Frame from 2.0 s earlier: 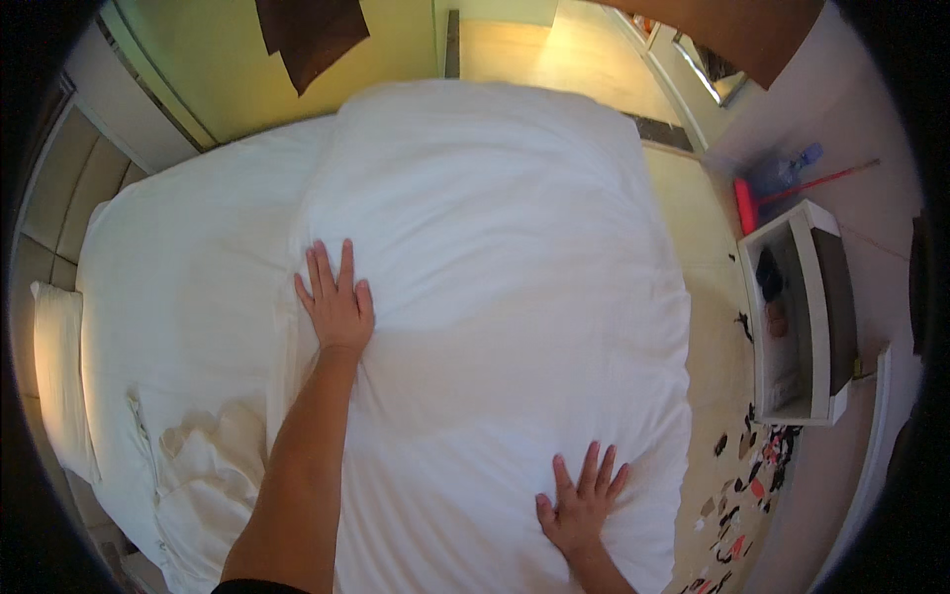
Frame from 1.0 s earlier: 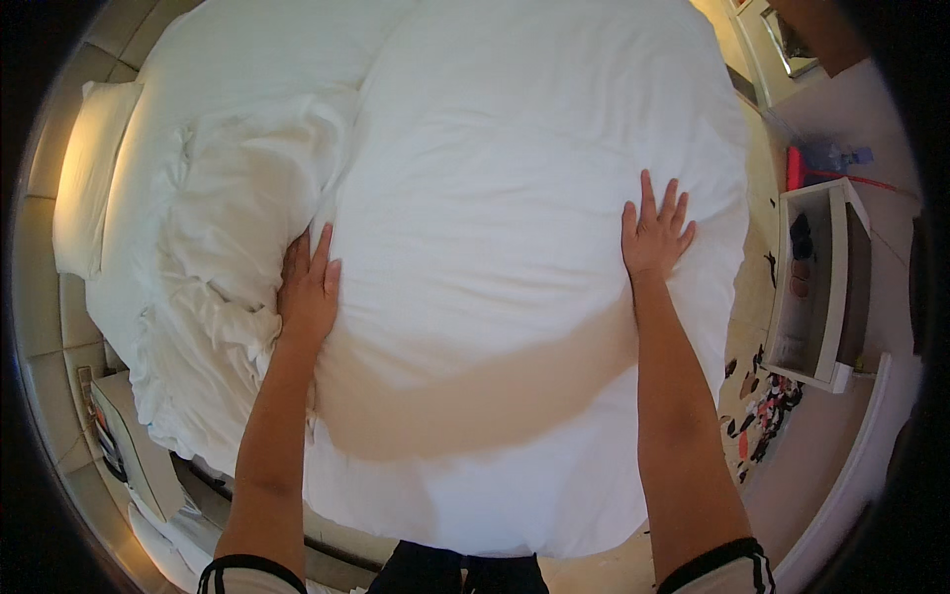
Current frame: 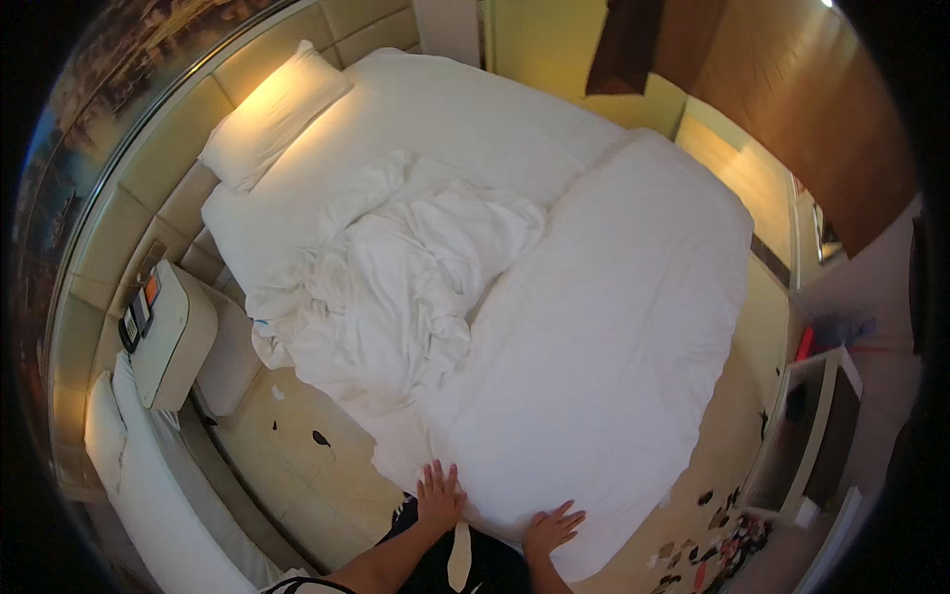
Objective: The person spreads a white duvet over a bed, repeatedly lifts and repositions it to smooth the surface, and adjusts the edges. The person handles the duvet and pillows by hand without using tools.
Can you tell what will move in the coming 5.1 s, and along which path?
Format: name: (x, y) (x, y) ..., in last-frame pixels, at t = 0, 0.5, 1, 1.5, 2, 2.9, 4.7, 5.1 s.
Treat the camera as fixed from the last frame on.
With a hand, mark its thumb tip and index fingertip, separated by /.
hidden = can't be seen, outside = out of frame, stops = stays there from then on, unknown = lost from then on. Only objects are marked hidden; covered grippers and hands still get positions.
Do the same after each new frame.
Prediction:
white duvet cover with blue stripe: (393, 290) (393, 290) (396, 369) (489, 333) (493, 361) (514, 356) (526, 381) (494, 360)
left hand: (463, 495)/(453, 466) (391, 481)/(400, 474) (296, 377)/(321, 387) (409, 357)/(429, 356) (388, 418)/(392, 402) (348, 314)/(351, 301) (355, 391)/(370, 356) (287, 299)/(301, 291)
right hand: (544, 517)/(575, 505) (375, 362)/(397, 323) (404, 456)/(416, 430) (544, 553)/(544, 539) (513, 454)/(530, 443) (555, 530)/(554, 527) (417, 375)/(430, 352) (461, 408)/(520, 403)

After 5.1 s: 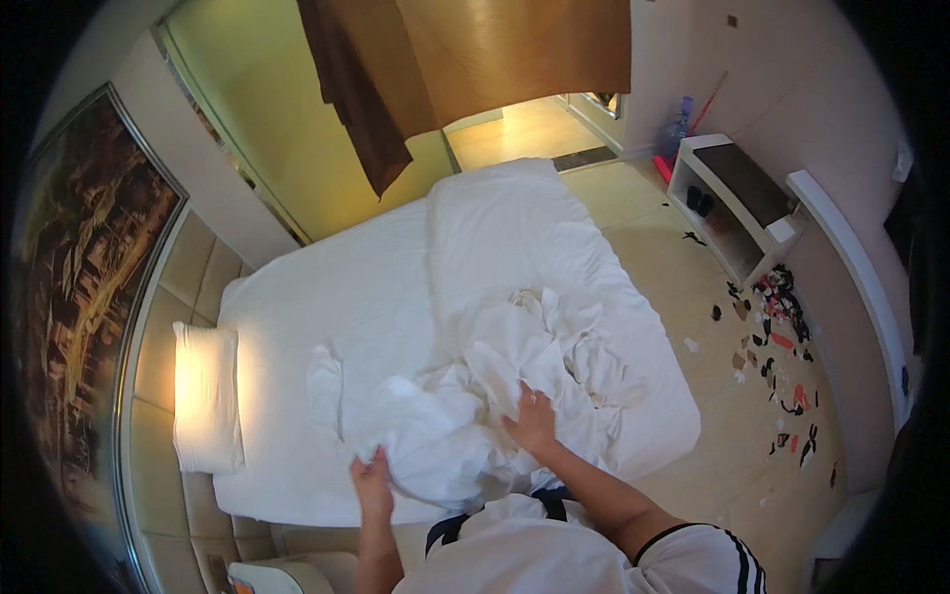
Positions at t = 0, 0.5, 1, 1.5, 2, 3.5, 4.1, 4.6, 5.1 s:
white duvet cover with blue stripe: (497, 394) (473, 410) (495, 404) (492, 400) (490, 411) (479, 428) (480, 448) (368, 468) (389, 438)
left hand: (379, 449)/(380, 440) (309, 478)/(310, 472) (344, 479)/(338, 472) (398, 486)/(399, 475) (422, 460)/(431, 444) (447, 524)/(451, 502) outside (331, 564)/(338, 552) (360, 538)/(369, 517)
right hand: (507, 418)/(528, 384) (601, 332)/(599, 336) (657, 306)/(664, 307) (617, 279)/(641, 268) (565, 356)/(572, 354) (462, 566)/(440, 552) (416, 450)/(440, 418) (348, 402)/(343, 399) (396, 464)/(415, 472)

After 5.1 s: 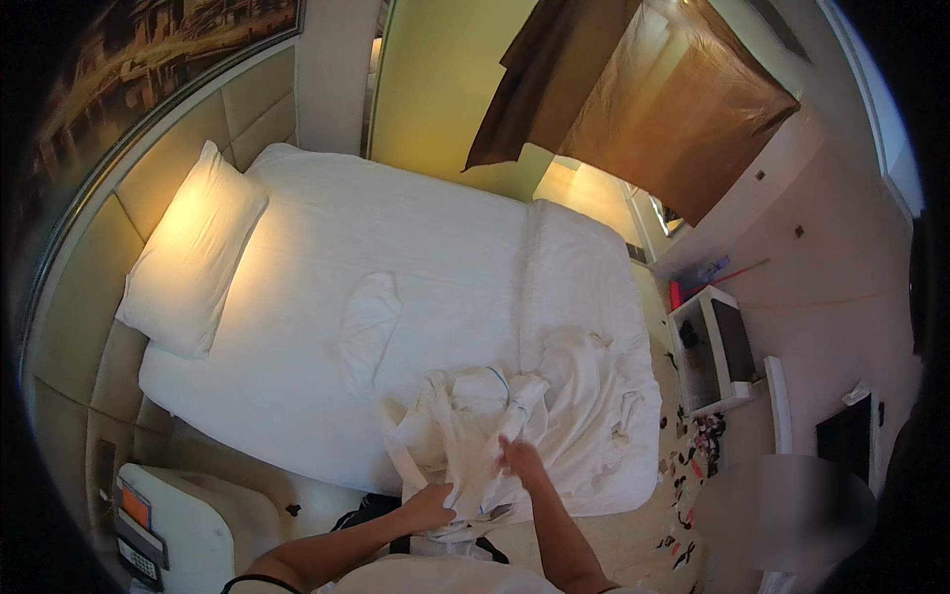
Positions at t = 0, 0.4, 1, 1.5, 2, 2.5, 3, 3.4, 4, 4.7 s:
white duvet cover with blue stripe: (512, 416) (523, 425) (540, 437) (530, 408) (551, 408) (559, 413) (555, 414) (575, 423) (559, 408) (525, 410)
left hand: (452, 515)/(457, 493) (463, 490)/(476, 480) (443, 420)/(448, 406) (383, 290)/(388, 282) (480, 488)/(491, 474) (426, 474)/(431, 456) (417, 480)/(424, 471) (432, 503)/(452, 499) (439, 494)/(472, 487) (374, 528)/(383, 517)
right hand: (495, 442)/(498, 454) (494, 522)/(490, 505) (597, 568)/(598, 554) (580, 520)/(579, 497) (497, 475)/(487, 479) (537, 456)/(541, 462) (520, 457)/(513, 447) (495, 454)/(482, 415) (490, 448)/(484, 445) (528, 338)/(518, 335)

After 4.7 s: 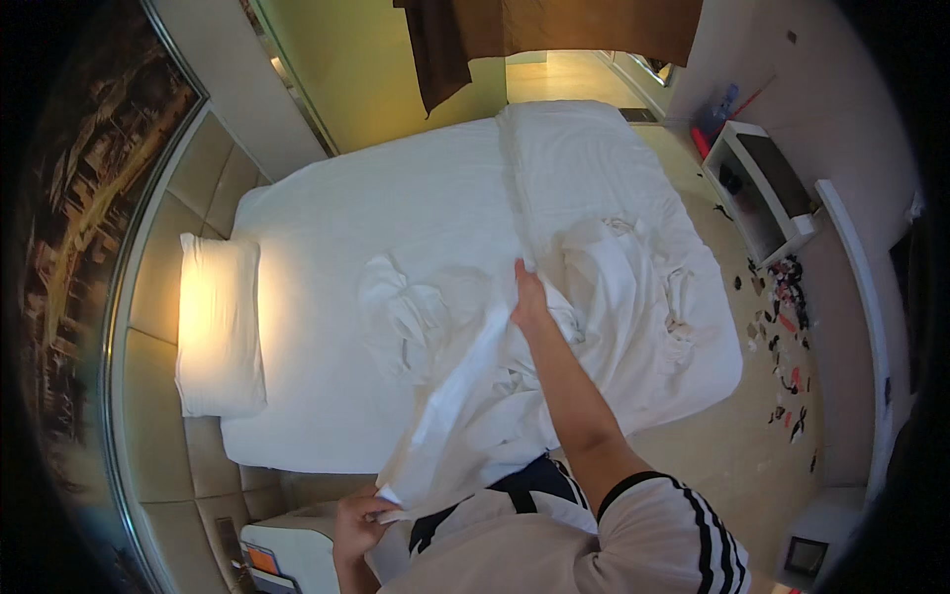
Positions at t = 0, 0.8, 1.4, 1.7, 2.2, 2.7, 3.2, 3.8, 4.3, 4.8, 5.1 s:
white duvet cover with blue stripe: (527, 349) (531, 353) (534, 341) (530, 338) (546, 336) (553, 329) (540, 338) (547, 341) (543, 350) (563, 359) (541, 347)
left hand: (398, 519)/(399, 507) (359, 487)/(364, 477) (378, 460)/(378, 450) (369, 435)/(366, 428) (465, 435)/(452, 405) (500, 448)/(493, 434) (493, 471)/(483, 465) (478, 490)/(465, 487) (477, 482)/(464, 480) (522, 483)/(505, 478) (492, 489)/(474, 484)
right hand: (517, 262)/(509, 262) (536, 418)/(529, 415) (615, 360)/(617, 361) (635, 383)/(636, 384) (533, 392)/(541, 399) (536, 399)/(534, 400) (614, 320)/(610, 313) (599, 347)/(603, 347) (673, 324)/(675, 314) (731, 324)/(738, 314) (587, 380)/(585, 343)

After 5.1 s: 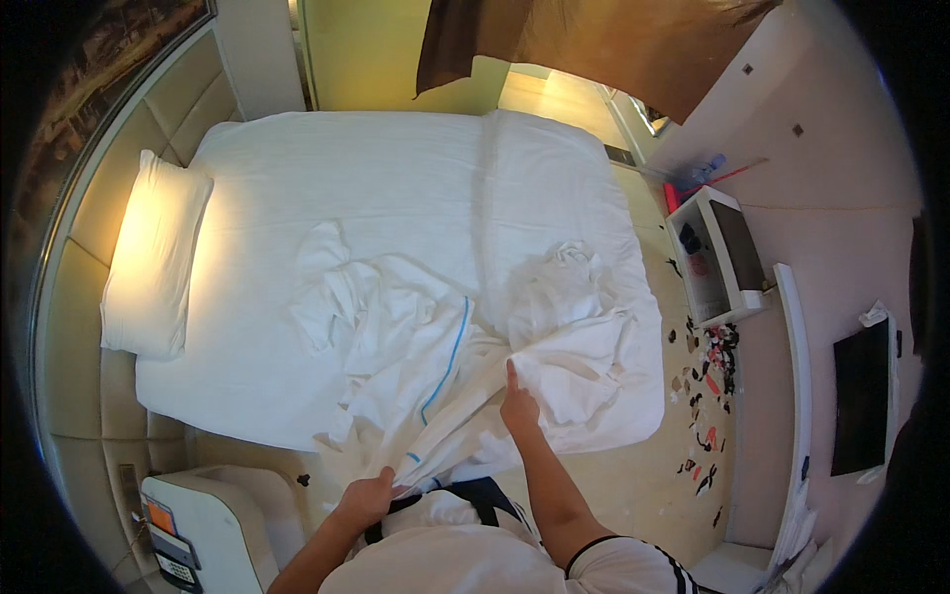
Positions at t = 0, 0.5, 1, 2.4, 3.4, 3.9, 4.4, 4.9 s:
white duvet cover with blue stripe: (475, 356) (472, 356) (469, 348) (462, 342) (486, 350) (547, 325) (550, 335) (572, 320)
left hand: (403, 491)/(385, 483) (385, 471)/(371, 463) (357, 438)/(355, 428) (463, 406)/(447, 417) (475, 440)/(479, 434) (513, 400)/(506, 387) (521, 434)/(518, 419) (562, 476)/(562, 468)
right hand: (512, 398)/(519, 361) (506, 407)/(514, 386) (520, 321)/(518, 323) (427, 430)/(435, 427) (573, 265)/(568, 260) (645, 392)/(652, 390) (619, 395)/(630, 389) (549, 276)/(546, 276)

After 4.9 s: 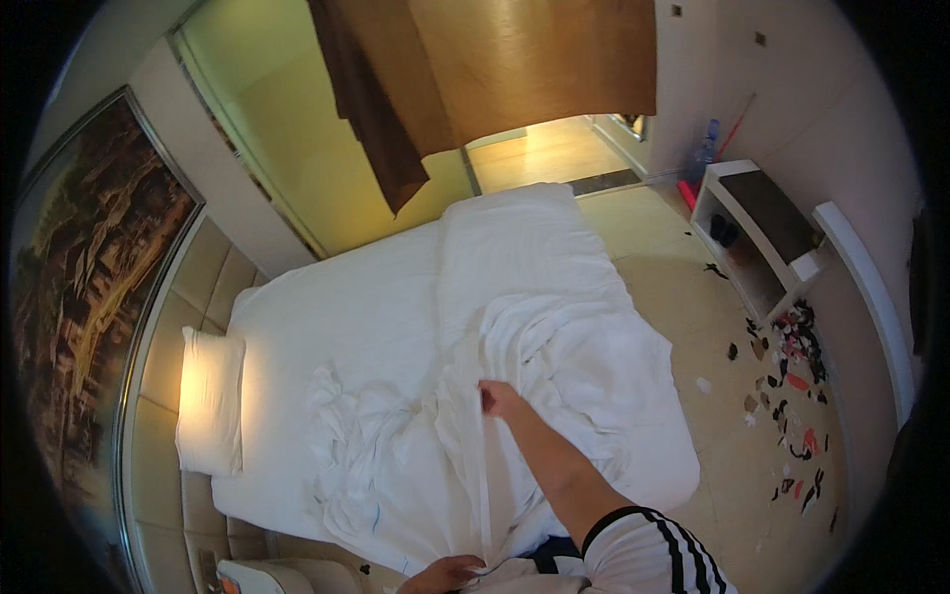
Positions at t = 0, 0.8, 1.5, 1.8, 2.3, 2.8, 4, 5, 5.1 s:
white duvet cover with blue stripe: (490, 423) (501, 442) (545, 441) (542, 442) (543, 447) (584, 437) (574, 454) (558, 474) (551, 473)
left hand: (474, 577)/(480, 568) (446, 551)/(452, 550) (530, 488)/(534, 484) (479, 530)/(482, 530) (544, 411)/(532, 408) (552, 407)/(555, 394) (530, 462)/(522, 440) (513, 470)/(526, 449) (510, 471)/(523, 450)
right hand: (476, 379)/(474, 380) (578, 467)/(574, 451) (605, 545)/(611, 547) (614, 512)/(610, 504) (613, 532)/(613, 532) (647, 503)/(639, 492) (587, 474)/(594, 458) (567, 502)/(570, 499) (580, 520)/(586, 501)

